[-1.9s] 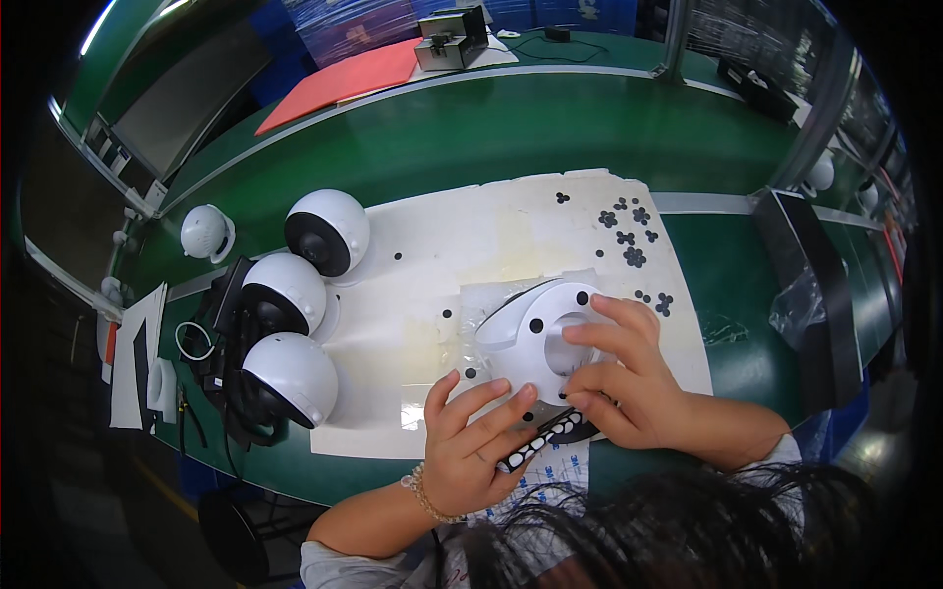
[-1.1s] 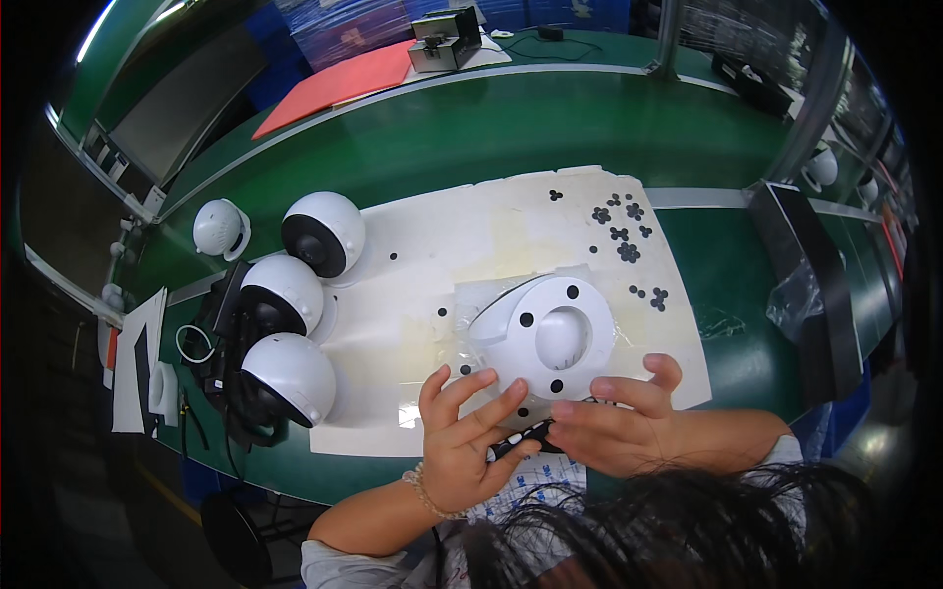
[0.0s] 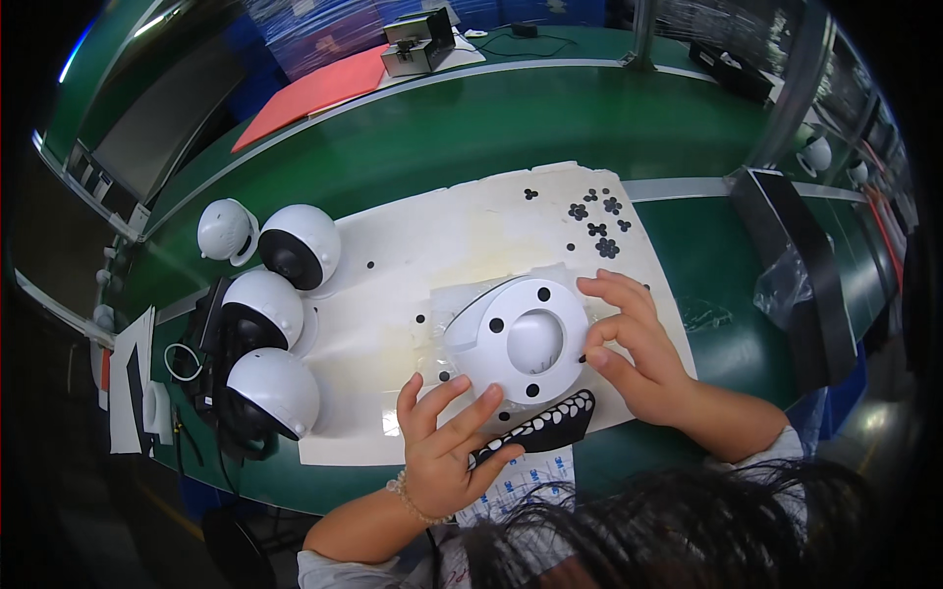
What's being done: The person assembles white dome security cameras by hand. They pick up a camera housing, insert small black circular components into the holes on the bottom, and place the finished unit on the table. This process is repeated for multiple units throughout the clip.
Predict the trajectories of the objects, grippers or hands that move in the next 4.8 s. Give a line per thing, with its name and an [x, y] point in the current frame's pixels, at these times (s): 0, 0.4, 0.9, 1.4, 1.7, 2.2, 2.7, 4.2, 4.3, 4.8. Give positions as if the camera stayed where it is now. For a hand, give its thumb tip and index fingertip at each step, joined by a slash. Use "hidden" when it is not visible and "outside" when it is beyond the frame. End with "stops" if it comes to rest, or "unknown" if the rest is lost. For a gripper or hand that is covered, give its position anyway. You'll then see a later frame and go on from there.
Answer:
white dome camera: [516, 339] [515, 338] [516, 339] [497, 329] [574, 113] [747, 124] stops
white dome camera: [227, 231] [227, 231] [227, 231] [227, 231] [227, 231] [227, 231] [268, 184] [512, 336] stops
black adhesive pad strip: [536, 430] [536, 430] [535, 428] [539, 432] [548, 435] hidden hidden [508, 427] [500, 426] [492, 431]
left hand: [515, 450]/[487, 444] [516, 451]/[492, 443] [514, 448]/[491, 437] [521, 455]/[498, 442] [526, 464]/[538, 431] [491, 467]/[527, 442] [505, 469]/[524, 439] [488, 443]/[491, 418] [483, 441]/[481, 417] [477, 440]/[476, 423]
right hand: [592, 357]/[590, 349] [586, 361]/[584, 353] [589, 369]/[588, 357] [588, 314]/[568, 307] [612, 168]/[616, 149] [403, 224]/[389, 226] [381, 204]/[382, 182] [582, 407]/[588, 330] [558, 446]/[552, 387] [578, 416]/[568, 393]

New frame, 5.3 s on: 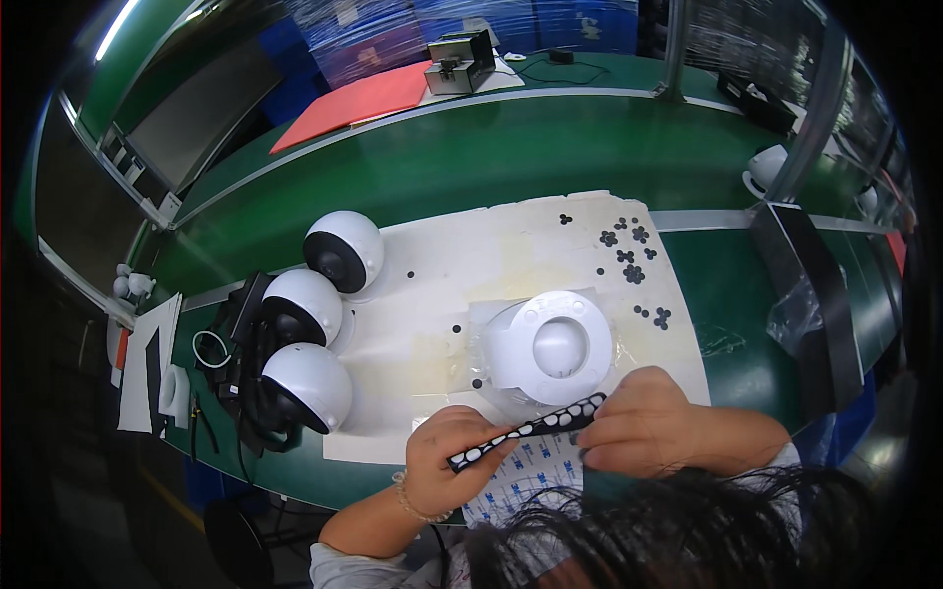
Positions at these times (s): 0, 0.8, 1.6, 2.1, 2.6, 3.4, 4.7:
black adhesive pad strip: [528, 428] [547, 436] [543, 436] [549, 437] [545, 440] [536, 444] [558, 436]
left hand: [508, 445]/[509, 425] [515, 459]/[524, 432] [518, 465]/[522, 435] [522, 457]/[529, 439] [522, 462]/[528, 438] [535, 451]/[527, 439] [535, 457]/[523, 444]
right hand: [593, 460]/[582, 457] [596, 311]/[611, 229] [600, 334]/[602, 307] [556, 337]/[539, 287] [567, 366]/[554, 342] [575, 410]/[573, 393] [606, 381]/[605, 373]

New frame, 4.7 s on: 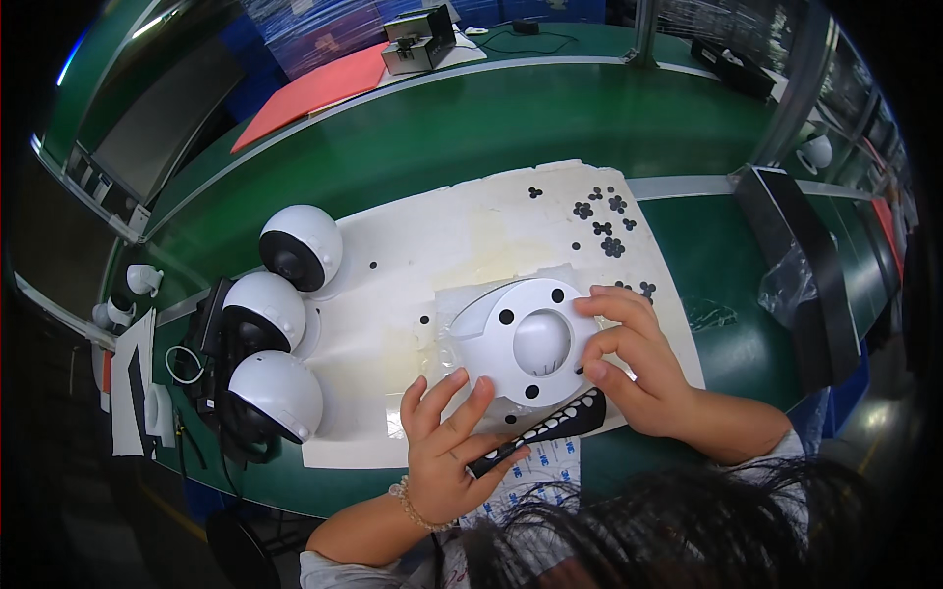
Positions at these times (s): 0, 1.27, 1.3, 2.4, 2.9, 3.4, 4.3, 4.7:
white dome camera: [522, 340] [751, 125] stops
white dome camera: [301, 246] [301, 246] [301, 246] [301, 246] [301, 246] [301, 246] [525, 353] [522, 349]
black adhesive pad strip: [542, 430] hidden hidden [527, 430] [500, 444] [495, 452] [546, 426] [543, 424]
left hand: [519, 454]/[505, 442] [520, 475]/[552, 431] [517, 478]/[549, 431] [509, 451]/[497, 434] [504, 451]/[499, 429] [498, 454]/[505, 430] [507, 461]/[503, 430] [507, 459]/[502, 430]
right hand: [590, 370]/[588, 361] [470, 236]/[460, 226] [415, 282]/[403, 269] [555, 421]/[544, 383] [549, 446]/[530, 444] [530, 493]/[503, 497] [582, 310]/[585, 210] [584, 323]/[576, 270]

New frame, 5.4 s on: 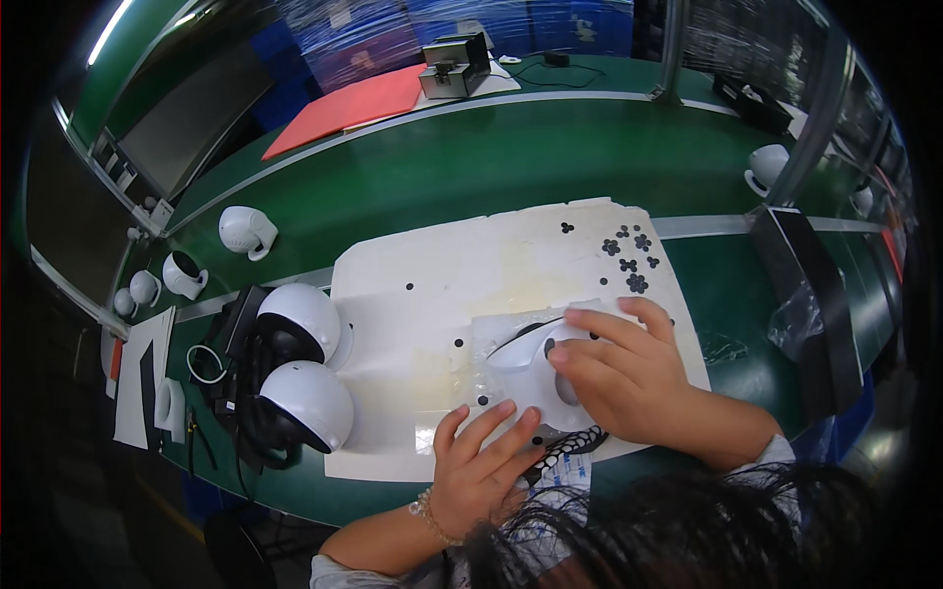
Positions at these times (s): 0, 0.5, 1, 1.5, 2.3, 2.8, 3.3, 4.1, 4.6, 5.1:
white dome camera: [542, 374] [549, 370] [553, 371] [547, 366] [554, 367] [555, 367] [563, 367] [614, 153] [665, 154] [665, 154]
white dome camera: [246, 231] [246, 231] [246, 231] [246, 231] [246, 231] [246, 231] [246, 231] [246, 231] [363, 179] [490, 231]
left hand: [535, 477]/[533, 449] [521, 470]/[537, 446] [522, 470]/[538, 445] [521, 467]/[539, 441] [521, 466]/[540, 437] [515, 460]/[538, 437] [511, 465]/[536, 439] [529, 475]/[544, 446] [534, 491]/[556, 451] [533, 489]/[556, 461]

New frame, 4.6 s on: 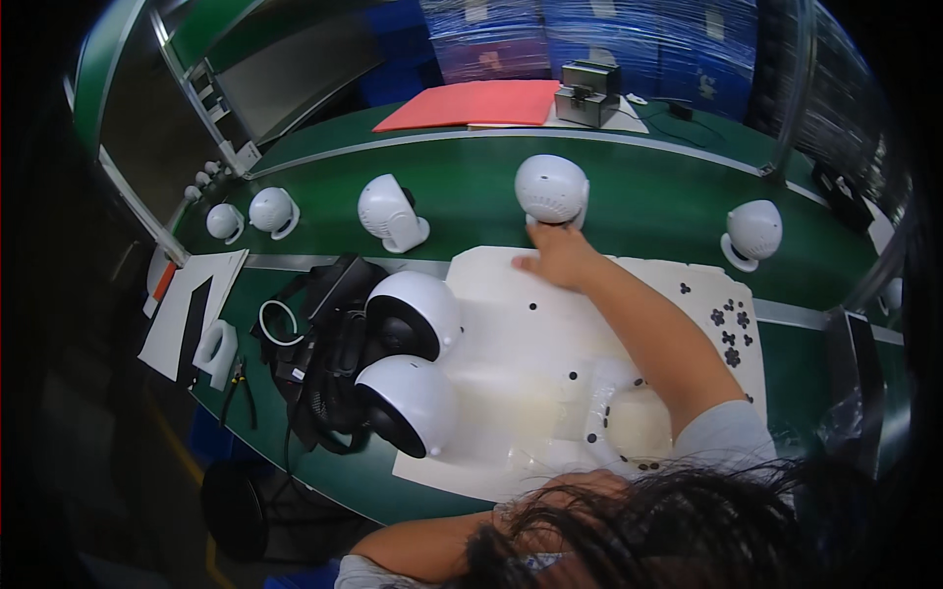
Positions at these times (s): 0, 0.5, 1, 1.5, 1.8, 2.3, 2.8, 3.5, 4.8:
white dome camera: [551, 191] [680, 285] [673, 417] [673, 417] [673, 417] [673, 417] [673, 417] [672, 424] [661, 430]
black adhesive pad strip: [647, 503] [644, 510] [642, 492] [646, 497] [633, 499] [640, 486] [652, 484] [652, 493] [652, 496]
left hand: [601, 529]/[637, 496] [601, 527]/[634, 504] [618, 499]/[616, 483] [604, 504]/[612, 492] [600, 505]/[614, 492] [593, 492]/[591, 481] [603, 489]/[597, 481] [601, 506]/[624, 496] [621, 508]/[631, 497]
right hand: [526, 256]/[534, 231] [717, 253]/[703, 258] [711, 474]/[745, 434] [693, 507]/[702, 459] [689, 503]/[694, 482] [700, 494]/[723, 461] [711, 488]/[736, 464] [723, 394]/[746, 314] [681, 425]/[697, 364]

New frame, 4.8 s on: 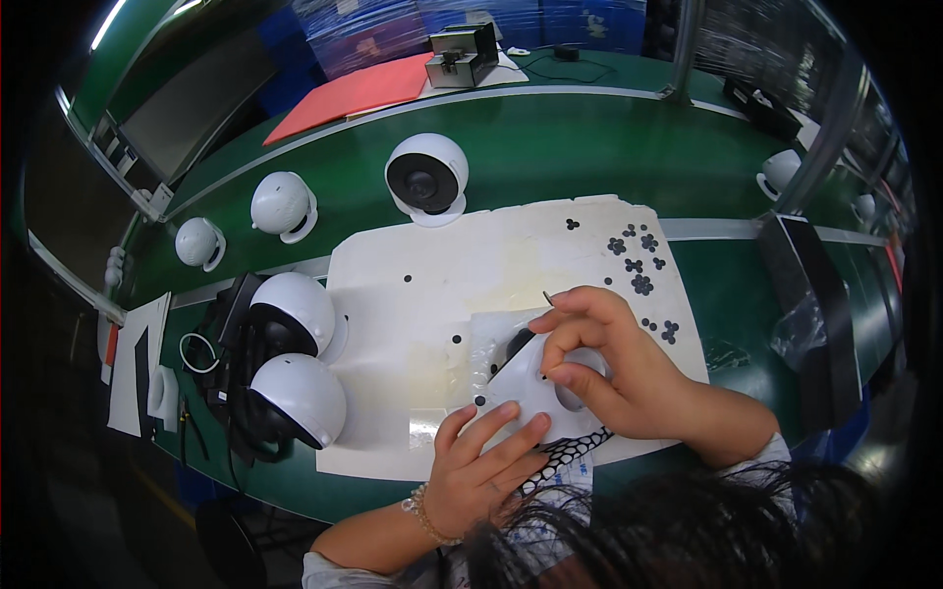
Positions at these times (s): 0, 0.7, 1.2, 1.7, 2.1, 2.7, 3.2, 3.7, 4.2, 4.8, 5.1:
white dome camera: [545, 383] [555, 375] [560, 371] [564, 370] [563, 370] [571, 370] [575, 369] [711, 156] [717, 163] stops
white dome camera: [427, 177] [427, 177] [427, 177] [427, 177] [427, 177] [427, 177] [427, 177] [427, 177] [564, 124] [604, 120] [669, 209]
white dome camera: [283, 205] [283, 205] [283, 205] [283, 205] [283, 205] [283, 205] [283, 205] [283, 205] [283, 205] [481, 144] [548, 240]
left hand: [531, 472]/[537, 459] [525, 468]/[535, 455] [527, 466]/[535, 452] [548, 473]/[532, 460] [545, 472]/[527, 461] [546, 472]/[534, 454] [546, 469]/[535, 452] [539, 476]/[550, 461] [540, 492]/[545, 466] [551, 496]/[558, 459] [549, 484]/[552, 458]
right hand: [561, 375]/[550, 305] [600, 420]/[596, 408] [594, 420]/[595, 417] [585, 469]/[587, 445] [617, 416]/[622, 406] [620, 383]/[620, 374] [629, 370]/[618, 361] [687, 199]/[690, 197] [527, 183]/[551, 160] [610, 181]/[621, 157] [671, 280]/[670, 238]

